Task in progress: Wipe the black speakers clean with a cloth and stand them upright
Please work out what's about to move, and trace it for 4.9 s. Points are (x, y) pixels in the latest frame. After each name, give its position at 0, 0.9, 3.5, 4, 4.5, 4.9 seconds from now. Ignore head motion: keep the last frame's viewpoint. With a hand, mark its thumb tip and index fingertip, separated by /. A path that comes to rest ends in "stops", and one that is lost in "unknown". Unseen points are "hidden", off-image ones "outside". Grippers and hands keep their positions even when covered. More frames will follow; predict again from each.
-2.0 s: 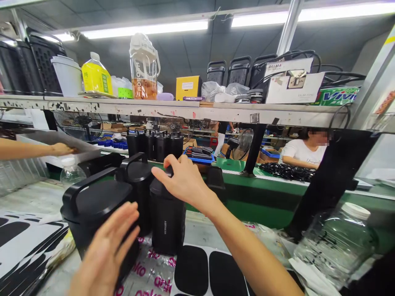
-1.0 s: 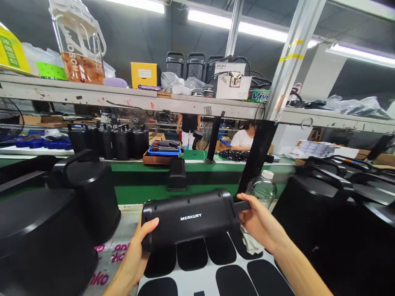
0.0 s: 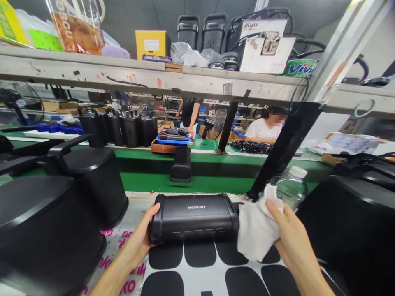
black Merkury speaker: (194, 218) (191, 220) (186, 230) stops
white cloth: (258, 226) (264, 261) (252, 209) (244, 208) stops
right hand: (267, 200)/(266, 198) (267, 253)/(256, 257) (243, 226)/(238, 229) (241, 235)/(230, 220) stops

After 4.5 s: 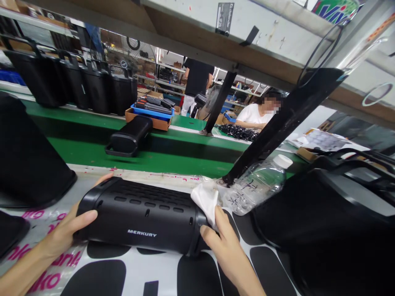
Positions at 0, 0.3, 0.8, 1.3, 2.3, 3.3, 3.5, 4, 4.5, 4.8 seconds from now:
black Merkury speaker: (142, 219) (142, 218) (147, 217) (162, 215) (161, 218) (153, 214) (152, 215) (151, 212) (169, 220) (165, 225)
white cloth: (206, 199) (205, 198) (221, 222) (231, 204) (127, 229) (221, 199) (221, 195) (188, 190) (231, 203) (233, 207)
left hand: (102, 202)/(104, 178) (101, 201)/(106, 178) (99, 200)/(108, 173) (99, 189)/(122, 186) (96, 191)/(109, 174) (105, 188)/(119, 186) (107, 189)/(114, 181) (103, 193)/(111, 180) unknown
right hand: (202, 224)/(195, 204) (202, 222)/(196, 206) (217, 201)/(212, 202) (219, 202)/(218, 198) (103, 252)/(100, 215) (222, 199)/(219, 222) (213, 188)/(204, 197) (188, 197)/(187, 183) (228, 205)/(217, 207) (232, 204)/(221, 204)

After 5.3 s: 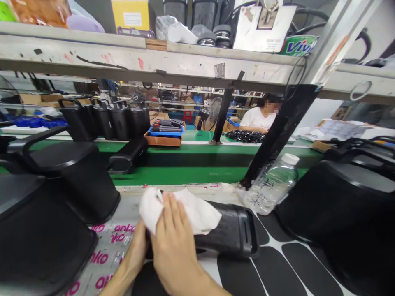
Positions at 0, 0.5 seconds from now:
black Merkury speaker: (202, 228) (191, 220)
white cloth: (179, 211) (220, 217)
right hand: (159, 225)/(160, 204) (224, 227)/(218, 204)

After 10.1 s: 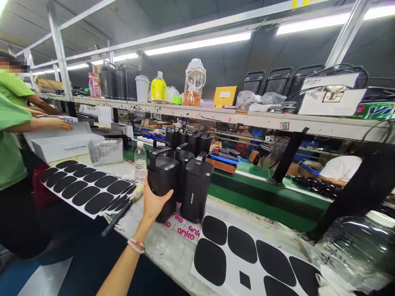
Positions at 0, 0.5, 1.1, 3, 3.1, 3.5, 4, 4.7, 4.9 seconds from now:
white cloth: (330, 284) (330, 284) (330, 284) (330, 284) (330, 284) (330, 284) (330, 284) (330, 284) (307, 262)
black Merkury speaker: (163, 185) (151, 180) (151, 179) (153, 172) stops
black Merkury speaker: (196, 191) (196, 191) (182, 195) hidden outside (317, 275) (255, 235) (254, 232) (249, 230)
left hand: (170, 188)/(146, 172) (159, 183)/(136, 170) (156, 183)/(134, 174) unknown

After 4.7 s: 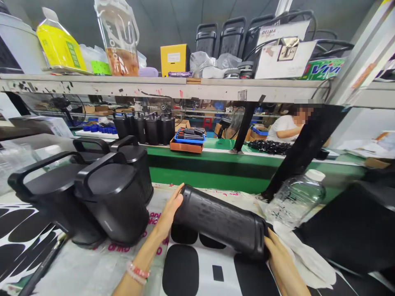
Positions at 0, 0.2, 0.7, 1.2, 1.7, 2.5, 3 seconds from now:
white cloth: (305, 259) (281, 242) (208, 193) (203, 201) (256, 209) (261, 211) (207, 202)
black Merkury speaker: (222, 222) (218, 223) (207, 216) (208, 217) (211, 218) (216, 221) (212, 218)
left hand: (181, 194)/(184, 185) (174, 199)/(178, 190) (174, 197)/(180, 194) (173, 198)/(178, 198) (173, 199)/(178, 196) (171, 199)/(179, 197) (172, 201)/(182, 202)

